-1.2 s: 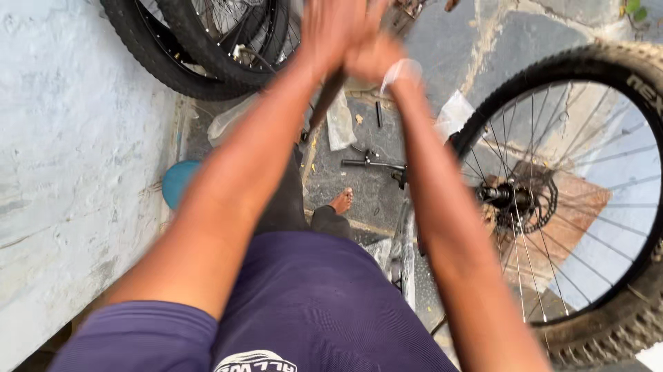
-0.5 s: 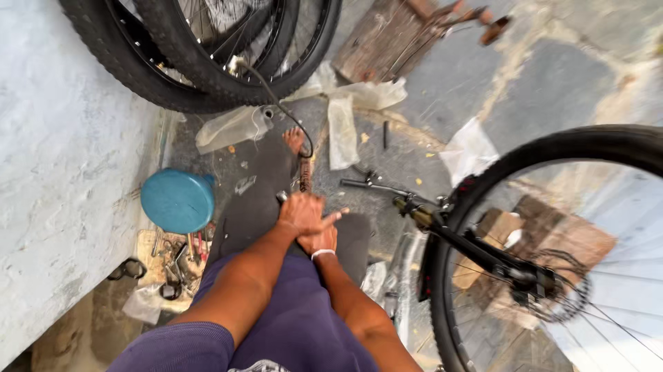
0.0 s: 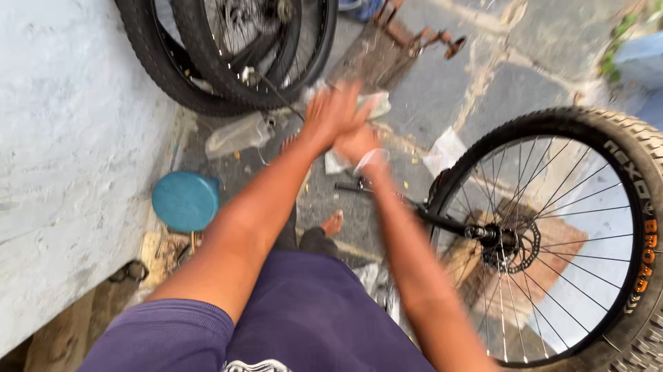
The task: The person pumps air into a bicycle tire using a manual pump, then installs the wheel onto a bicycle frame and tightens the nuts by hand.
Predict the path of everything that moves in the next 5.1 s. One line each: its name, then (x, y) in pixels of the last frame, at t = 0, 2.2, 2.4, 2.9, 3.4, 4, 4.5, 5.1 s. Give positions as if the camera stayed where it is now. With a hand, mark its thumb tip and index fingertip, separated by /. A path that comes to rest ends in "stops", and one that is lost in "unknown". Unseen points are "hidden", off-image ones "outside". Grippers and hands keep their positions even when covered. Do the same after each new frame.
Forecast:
rusty orange hand pump with hose: (323, 151) (322, 143) (311, 165) (307, 165) (321, 147) (303, 168) (324, 149) (303, 178)
left hand: (370, 108)/(350, 104) (373, 101)/(351, 94) (355, 159)/(336, 149) (329, 186)/(312, 181) (377, 87)/(354, 80) (329, 185)/(312, 179) unknown
right hand: (336, 139)/(341, 134) (337, 118)/(344, 116) (310, 186)/(318, 177) (294, 205)/(306, 198) (332, 122)/(337, 100) (292, 210)/(306, 202) (335, 130)/(339, 116) (288, 223)/(299, 211)

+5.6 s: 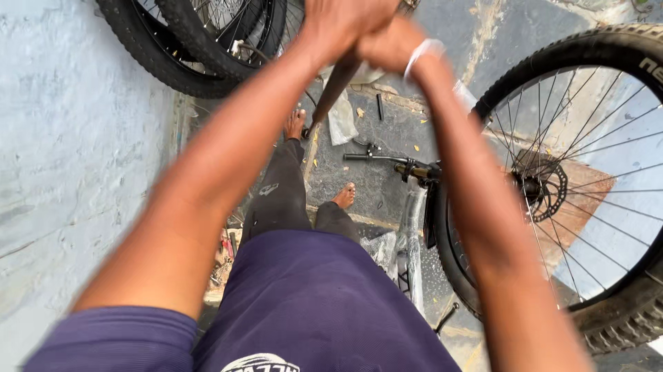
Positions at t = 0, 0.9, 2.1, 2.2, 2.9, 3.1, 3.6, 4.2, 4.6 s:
rusty orange hand pump with hose: (331, 93) (304, 121) (292, 126) (293, 129) (316, 159) (312, 145) (332, 103) (308, 143) (329, 116)
right hand: (356, 64)/(359, 56) (298, 169)/(311, 161) (301, 160)/(315, 147) (299, 160)/(313, 143) (314, 192)/(327, 169) (303, 185)/(314, 172) (346, 58)/(357, 19) (300, 187)/(312, 170) (345, 112)/(341, 105)

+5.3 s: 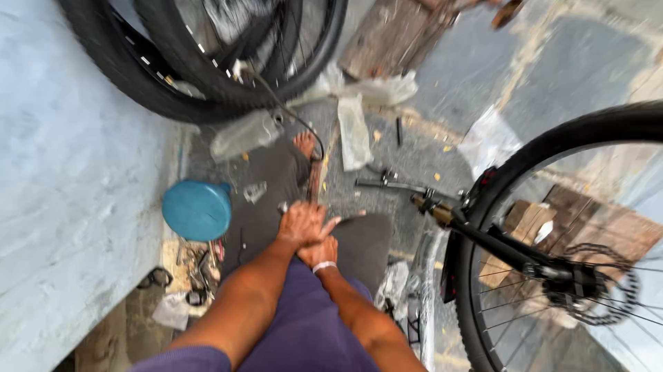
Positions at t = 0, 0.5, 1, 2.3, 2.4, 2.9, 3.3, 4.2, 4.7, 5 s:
rusty orange hand pump with hose: (314, 190) (340, 178) (320, 215) (313, 195) (313, 191) (348, 137) (319, 220) (350, 175) (322, 192) (322, 181)
left hand: (338, 224)/(324, 210) (415, 116)/(368, 122) (348, 240)/(331, 226) (333, 227)/(317, 219) (333, 220)/(317, 211) (399, 131)/(362, 119) (352, 240)/(334, 224) (408, 135)/(379, 113) (349, 229)/(330, 220) (358, 212)/(343, 197)
right hand: (297, 241)/(318, 221) (354, 147)/(362, 140) (307, 261)/(320, 245) (296, 250)/(310, 237) (297, 239)/(307, 228) (359, 93)/(365, 94) (305, 270)/(324, 239) (375, 136)/(380, 130) (305, 245)/(320, 231) (315, 233)/(326, 221)

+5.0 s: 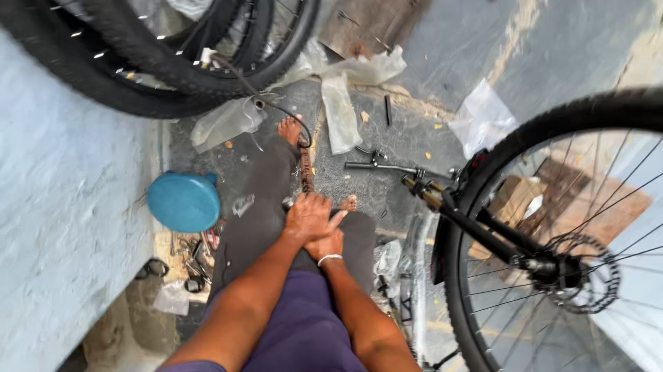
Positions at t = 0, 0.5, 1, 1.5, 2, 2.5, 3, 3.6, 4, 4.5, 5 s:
rusty orange hand pump with hose: (308, 178) (279, 176) (275, 157) (289, 160) (297, 159) (300, 160) (293, 159) (296, 157) (300, 153) (295, 154) (281, 146)
left hand: (344, 212)/(330, 195) outside outside (216, 44)/(203, 30) (209, 41)/(212, 33) (216, 41)/(212, 42) (210, 37)/(213, 28) (218, 38)/(217, 39) (222, 38)/(217, 43) (226, 43)/(211, 36) (237, 52)/(244, 54)
right hand: (302, 231)/(314, 217) (309, 227)/(331, 207) (299, 211)/(321, 192) (306, 211)/(330, 197) (313, 217)/(334, 203) (315, 219)/(337, 207) (308, 212)/(330, 202) (308, 210)/(332, 203) (306, 210)/(331, 201) (301, 207)/(323, 195) (289, 196)/(304, 173)

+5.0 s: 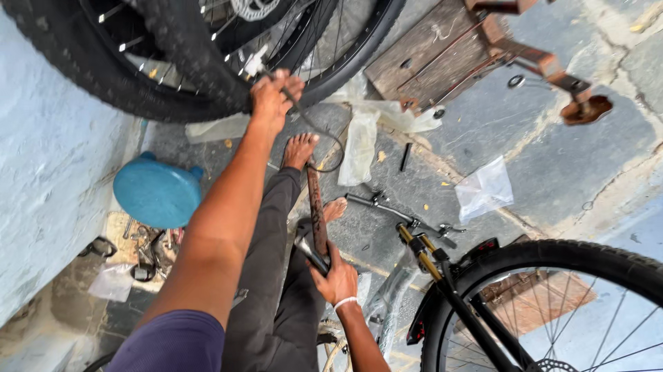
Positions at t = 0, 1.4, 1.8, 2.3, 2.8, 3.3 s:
rusty orange hand pump with hose: (317, 212) (449, 225) (422, 148) (412, 124) (378, 106) (378, 106)
fat-tire bicycle wheel with disc rotor and sprocket: (280, 8) (280, 8) (280, 8) (280, 8) outside (414, 184)
left hand: (282, 73)/(289, 76) (371, 283)/(379, 277) (298, 237)/(292, 214) (253, 234)/(234, 214) (238, 226)/(220, 208) (244, 210)/(232, 186)
right hand: (310, 265)/(330, 239) (378, 281)/(388, 257) (357, 192)/(365, 173) (332, 135)/(346, 128) outside outside/(388, 317)

